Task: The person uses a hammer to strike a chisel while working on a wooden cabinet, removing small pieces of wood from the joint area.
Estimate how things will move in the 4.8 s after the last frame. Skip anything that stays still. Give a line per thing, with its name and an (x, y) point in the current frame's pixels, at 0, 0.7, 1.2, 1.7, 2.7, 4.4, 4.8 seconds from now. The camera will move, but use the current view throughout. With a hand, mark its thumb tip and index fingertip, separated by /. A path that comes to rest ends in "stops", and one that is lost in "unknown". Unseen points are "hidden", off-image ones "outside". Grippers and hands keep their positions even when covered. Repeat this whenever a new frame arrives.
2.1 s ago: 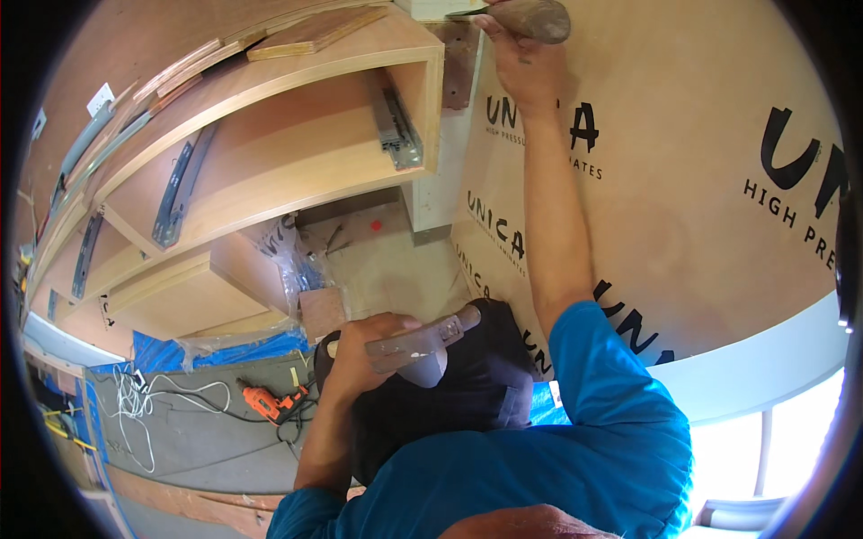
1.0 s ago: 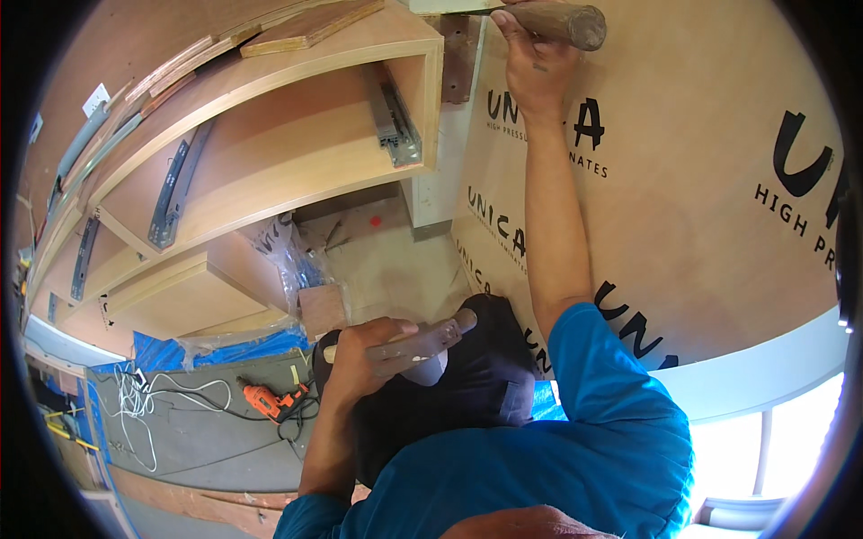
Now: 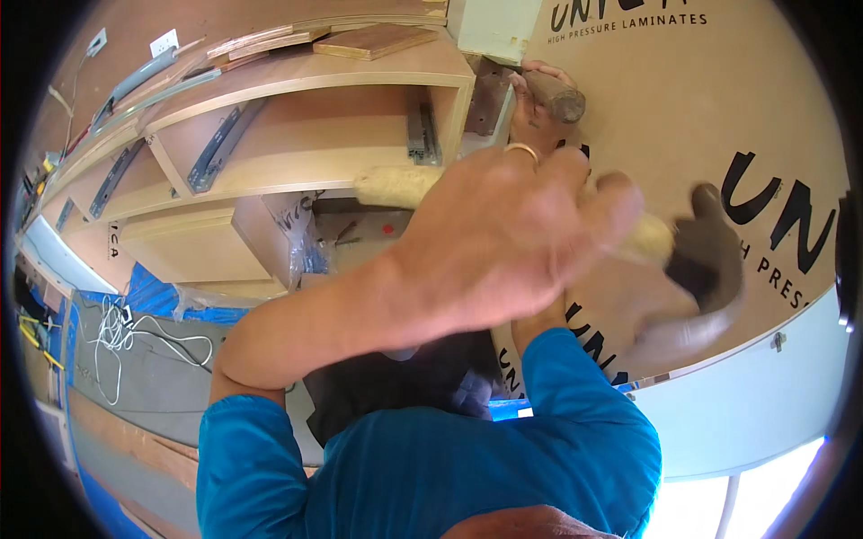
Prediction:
claw hammer with wooden handle: (593, 226) (568, 193) (615, 243) (547, 169) (503, 241) (478, 160) (547, 205)
chisel with wooden handle: (537, 84) (530, 77) (540, 80) (553, 87) (535, 98) (516, 84) (527, 92)
left hand: (567, 231)/(587, 184) (547, 206)/(552, 163) (558, 207)/(563, 181) (526, 188)/(536, 166) (475, 239)/(488, 218) (487, 196)/(508, 168) (506, 197)/(514, 175)
right hand: (522, 75)/(536, 70) (519, 71)/(530, 69) (512, 72)/(532, 64) (507, 77)/(529, 71) (506, 88)/(532, 81) (487, 72)/(511, 66) (490, 73)/(513, 69)

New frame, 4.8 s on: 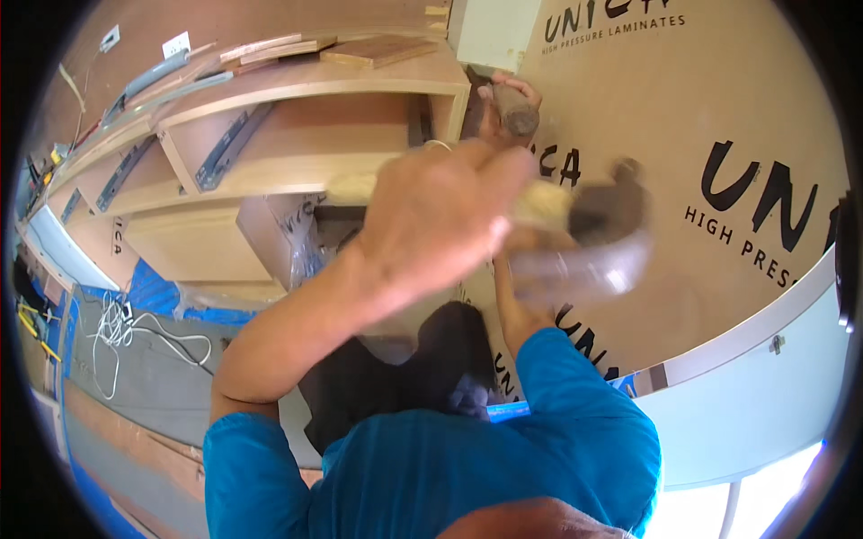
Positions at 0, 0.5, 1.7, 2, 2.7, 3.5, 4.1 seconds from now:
claw hammer with wooden handle: (519, 202) (489, 177) (470, 210) (449, 214) (481, 195) (487, 207) (451, 187)
chisel with wooden handle: (506, 98) (510, 105) (487, 102) (497, 107) (493, 103) stops
left hand: (480, 197)/(486, 175) (466, 201)/(475, 174) (476, 212)/(462, 174) (445, 231)/(438, 197) (446, 183)/(457, 152) (465, 182)/(473, 155) (443, 173)/(446, 144)

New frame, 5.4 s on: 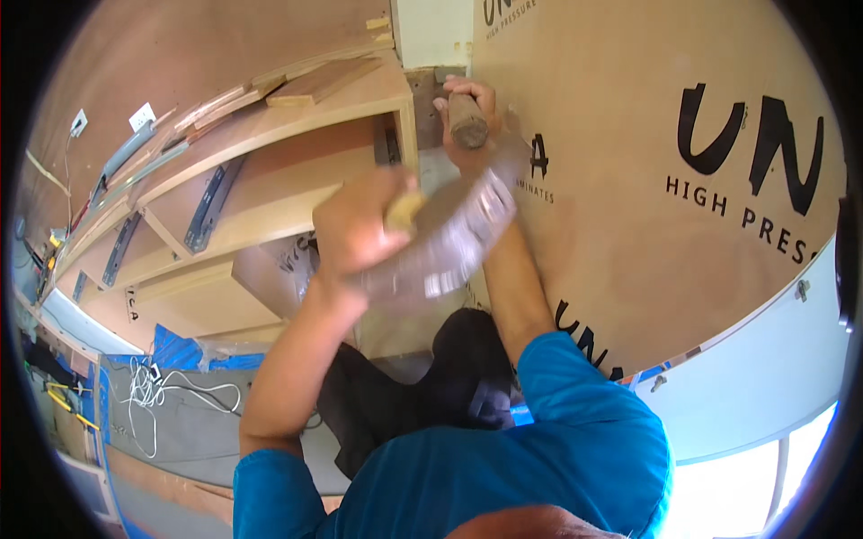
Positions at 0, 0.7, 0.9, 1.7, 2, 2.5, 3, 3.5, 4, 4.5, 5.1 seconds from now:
claw hammer with wooden handle: (407, 216) (421, 185) (404, 173) (437, 192) (429, 175) (419, 235) (426, 159) (455, 188) (505, 225) (487, 214) (505, 237)
chisel with wooden handle: (461, 108) (472, 107) (465, 105) (476, 105) (478, 102) (471, 113) (478, 105) (486, 104) (493, 106) stops
left hand: (427, 202)/(407, 171) (419, 205)/(412, 180) (426, 198)/(408, 172) (420, 200)/(427, 168) (426, 197)/(429, 175) (419, 241)/(413, 209) (426, 180)/(431, 151) (434, 179)/(438, 152) (456, 204)/(466, 168) (450, 191)/(460, 174) (459, 219)/(472, 188)
right hand: (437, 105)/(455, 91) (447, 96)/(465, 84) (448, 102)/(464, 86) (455, 99)/(473, 86) (457, 102)/(475, 92) (451, 103)/(469, 94) (458, 93)/(475, 84) (462, 95)/(481, 86) stops

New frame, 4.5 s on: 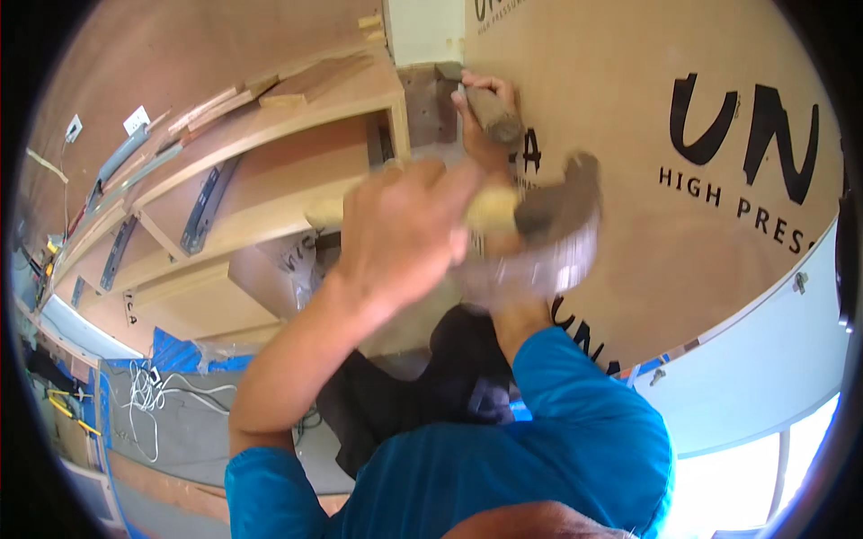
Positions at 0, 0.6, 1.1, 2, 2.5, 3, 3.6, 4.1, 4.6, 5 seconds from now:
claw hammer with wooden handle: (479, 210) (496, 233) (477, 194) (503, 236) (466, 175) (428, 165) (408, 303) (400, 303) (395, 301) (376, 307)
chisel with wooden handle: (483, 102) (484, 101) (488, 101) (477, 94) (490, 97) (485, 91) (490, 102) (473, 84) (475, 77) (453, 71)
left hand: (441, 188)/(450, 171) (451, 216)/(463, 184) (453, 210)/(465, 175) (453, 219)/(465, 181) (445, 203)/(452, 168) (443, 187)/(435, 158) (393, 317)/(388, 291) (390, 325)/(383, 291) (386, 318)/(378, 287) (386, 320)/(369, 292)
right hand: (459, 93)/(478, 84) (452, 93)/(472, 85) (461, 89)/(479, 81) (452, 87)/(468, 78) (462, 89)/(477, 79) (461, 87)/(475, 79) (458, 94)/(475, 85) (443, 80)/(459, 68) (442, 78)/(458, 65) (424, 73)/(440, 62)

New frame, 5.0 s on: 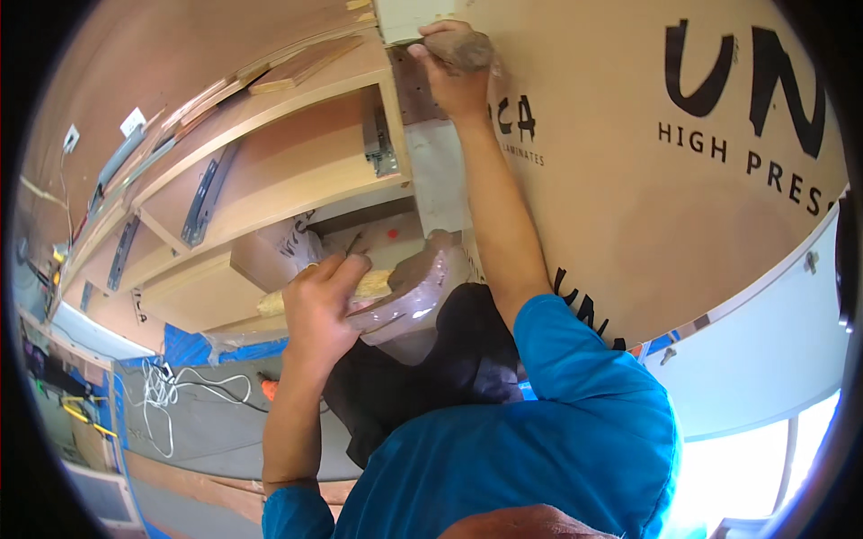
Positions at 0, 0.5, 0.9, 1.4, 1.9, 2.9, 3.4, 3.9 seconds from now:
claw hammer with wooden handle: (371, 286) (364, 286) (352, 257) (412, 199) (400, 180) (418, 283) (386, 282) (384, 288)
chisel with wooden handle: (440, 44) (428, 43) (418, 55) (428, 68) (424, 80) (444, 78) (449, 41) (438, 40)
left hand: (382, 299)/(363, 271) (376, 296)/(361, 270) (367, 257)/(350, 231) (373, 184)/(370, 152) (379, 204)/(376, 162) (414, 271)/(404, 242) (384, 296)/(376, 261) (382, 305)/(373, 269)
right hand: (410, 48)/(425, 36) (399, 55)/(414, 36) (395, 62)/(403, 44) (402, 74)/(408, 47) (409, 83)/(403, 61) (419, 86)/(420, 57) (417, 49)/(421, 39) (406, 51)/(413, 37)

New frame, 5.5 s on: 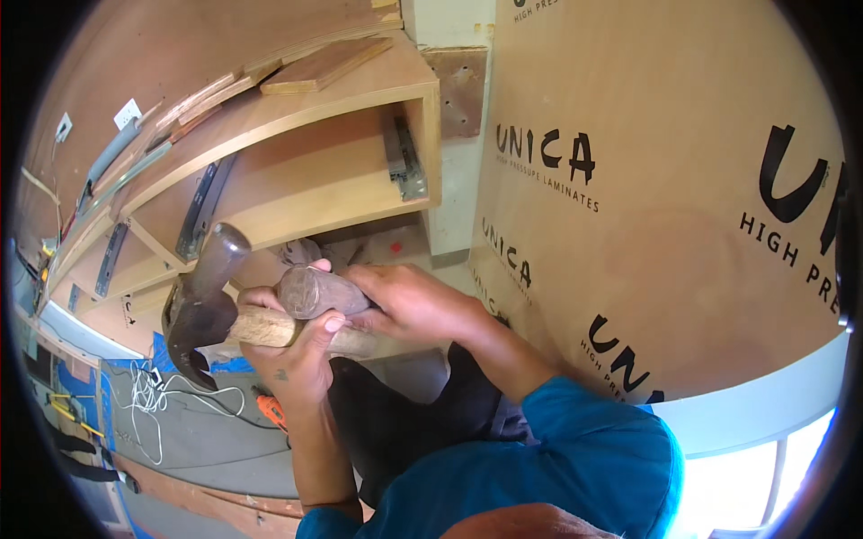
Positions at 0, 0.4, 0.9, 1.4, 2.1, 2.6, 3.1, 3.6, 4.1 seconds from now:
claw hammer with wooden handle: (254, 326) (233, 350) (222, 296) (102, 285) hidden (295, 244) (182, 140) (241, 116) (238, 110)
chisel with wooden handle: (330, 295) (315, 319) (306, 287) (195, 277) (48, 286) (476, 276) (542, 221) (530, 98) (482, 110)
left hand: (336, 311)/(281, 305) (288, 326)/(250, 326) (280, 295)/(247, 287) (154, 287)/(143, 271) unknown
right hand: (358, 320)/(350, 285) (466, 46)/(467, 26) (467, 51)/(456, 37) (478, 91)/(465, 75) (480, 158)/(487, 158) (491, 219)/(408, 257) (547, 208)/(521, 241) (496, 213)/(562, 146) (451, 195)/(498, 161)

